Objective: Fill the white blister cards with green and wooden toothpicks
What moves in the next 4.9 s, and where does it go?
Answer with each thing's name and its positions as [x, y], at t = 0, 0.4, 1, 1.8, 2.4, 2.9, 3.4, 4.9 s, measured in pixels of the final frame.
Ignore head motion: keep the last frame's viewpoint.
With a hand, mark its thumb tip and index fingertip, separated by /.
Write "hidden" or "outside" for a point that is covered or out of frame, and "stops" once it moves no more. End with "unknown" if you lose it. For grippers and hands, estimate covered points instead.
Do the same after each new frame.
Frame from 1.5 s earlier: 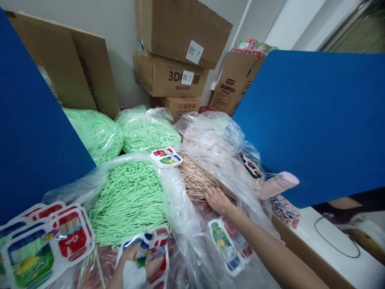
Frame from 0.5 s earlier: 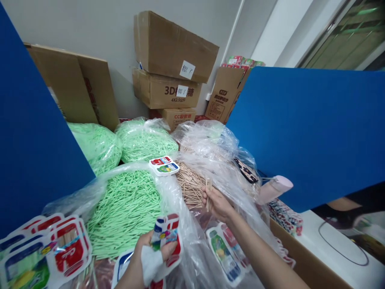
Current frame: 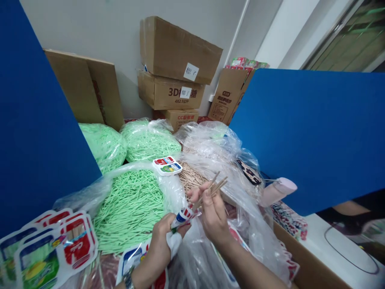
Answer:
white cola and lime candy pouch: [182, 218] [185, 211] [179, 204] [139, 245] [137, 245] [141, 248] [132, 247] outside
bunch of tan sticks: [209, 191] [195, 202] [187, 199] [149, 237] [146, 236] [152, 239] [143, 236] hidden
left hand: [187, 226]/[183, 231] [187, 217]/[185, 224] [183, 212]/[178, 211] [139, 258]/[135, 255] [135, 244]/[135, 247] [139, 253]/[140, 251] [130, 243]/[132, 241] outside
right hand: [207, 192]/[199, 191] [199, 201]/[191, 192] [204, 198]/[201, 183] [168, 257]/[162, 236] [168, 244]/[163, 225] [163, 222]/[163, 206] [158, 225]/[154, 220] [165, 219]/[162, 216]

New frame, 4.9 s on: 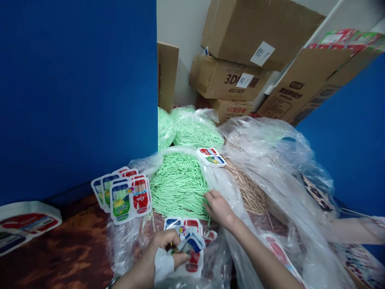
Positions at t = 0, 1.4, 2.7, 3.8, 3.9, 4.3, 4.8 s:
white cola and lime candy pouch: [189, 250] [189, 248] [185, 204] [182, 199] [182, 200] [185, 202] [185, 211]
bunch of green sticks: [208, 209] [205, 194] [201, 193] hidden hidden hidden hidden
single green stick: hidden hidden hidden hidden hidden [209, 211] [198, 199]
left hand: [186, 256]/[175, 257] [184, 248]/[174, 250] [181, 212]/[183, 216] [176, 210]/[173, 213] [176, 211]/[173, 214] [177, 217]/[173, 221] [181, 221]/[176, 225]
right hand: [205, 203]/[202, 200] [204, 183]/[201, 189] [198, 198]/[192, 184] [208, 220]/[207, 223] [209, 220]/[209, 223] [210, 211]/[208, 213] [200, 201]/[199, 194]

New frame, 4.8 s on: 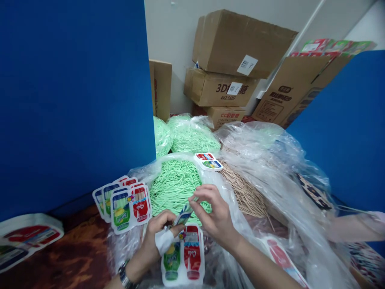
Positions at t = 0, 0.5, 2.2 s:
white cola and lime candy pouch: [183, 215] [184, 208] [130, 211]
left hand: [180, 225]/[175, 229] [172, 215]/[169, 216] [128, 206]/[114, 195]
right hand: [195, 204]/[193, 196] [195, 200]/[195, 199] [197, 231]/[198, 227]

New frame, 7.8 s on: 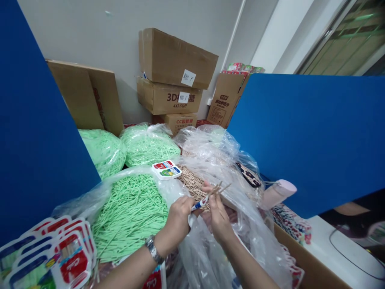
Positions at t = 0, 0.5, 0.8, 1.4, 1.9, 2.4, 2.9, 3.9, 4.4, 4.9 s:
white cola and lime candy pouch: [200, 204] [195, 202] [182, 202] [153, 238] [140, 252] [142, 255] [146, 255] [142, 258] [132, 257] outside
bunch of tan sticks: [215, 192] [201, 197] [189, 198] [162, 227] [151, 243] [153, 242] [156, 246] [152, 245] hidden hidden
single tan stick: hidden hidden hidden hidden hidden [208, 204] [168, 222] hidden hidden hidden
left hand: [197, 208]/[196, 213] [201, 208]/[197, 213] [186, 209]/[182, 210] [157, 222]/[158, 223] [145, 237]/[142, 243] [147, 238]/[145, 241] [150, 249]/[146, 254] [141, 242]/[142, 241] [136, 262]/[127, 265] outside
right hand: [210, 195]/[203, 188] [210, 191]/[198, 183] [210, 191]/[203, 184] [171, 215]/[165, 203] [206, 196]/[205, 196] [212, 206]/[206, 202] [175, 217]/[176, 201] [155, 236]/[153, 227] [134, 257]/[142, 248] [121, 280]/[125, 282]

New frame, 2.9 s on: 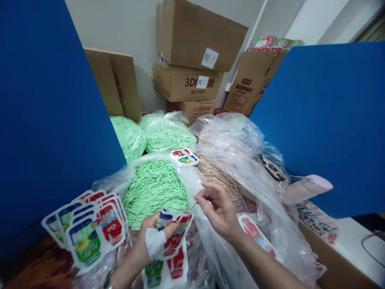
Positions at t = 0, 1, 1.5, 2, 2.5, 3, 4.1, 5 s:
white cola and lime candy pouch: [173, 229] [170, 230] [161, 229] [148, 257] [161, 269] [162, 266] [155, 223] [154, 215]
bunch of green sticks: hidden hidden hidden hidden hidden [175, 203] [161, 184] [163, 199]
left hand: [177, 224]/[173, 228] [169, 218]/[169, 217] [164, 233]/[157, 235] [153, 267]/[140, 279] [162, 281]/[145, 288] [160, 276]/[146, 282] [152, 236]/[143, 249] [151, 229]/[149, 237]
right hand: [201, 200]/[202, 185] [182, 214]/[178, 206] [164, 229]/[169, 222] [155, 245]/[158, 247] [170, 211]/[168, 214] [171, 205]/[172, 207] [158, 190]/[153, 192] [158, 209]/[153, 197]

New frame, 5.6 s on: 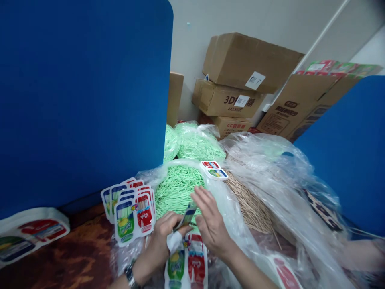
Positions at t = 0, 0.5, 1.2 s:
white cola and lime candy pouch: [186, 218] [187, 213] [179, 223]
left hand: [186, 226]/[180, 234] [180, 215]/[181, 215] [177, 221]/[176, 215]
right hand: [194, 219]/[187, 200] [198, 206]/[197, 205] [189, 211]/[189, 211]

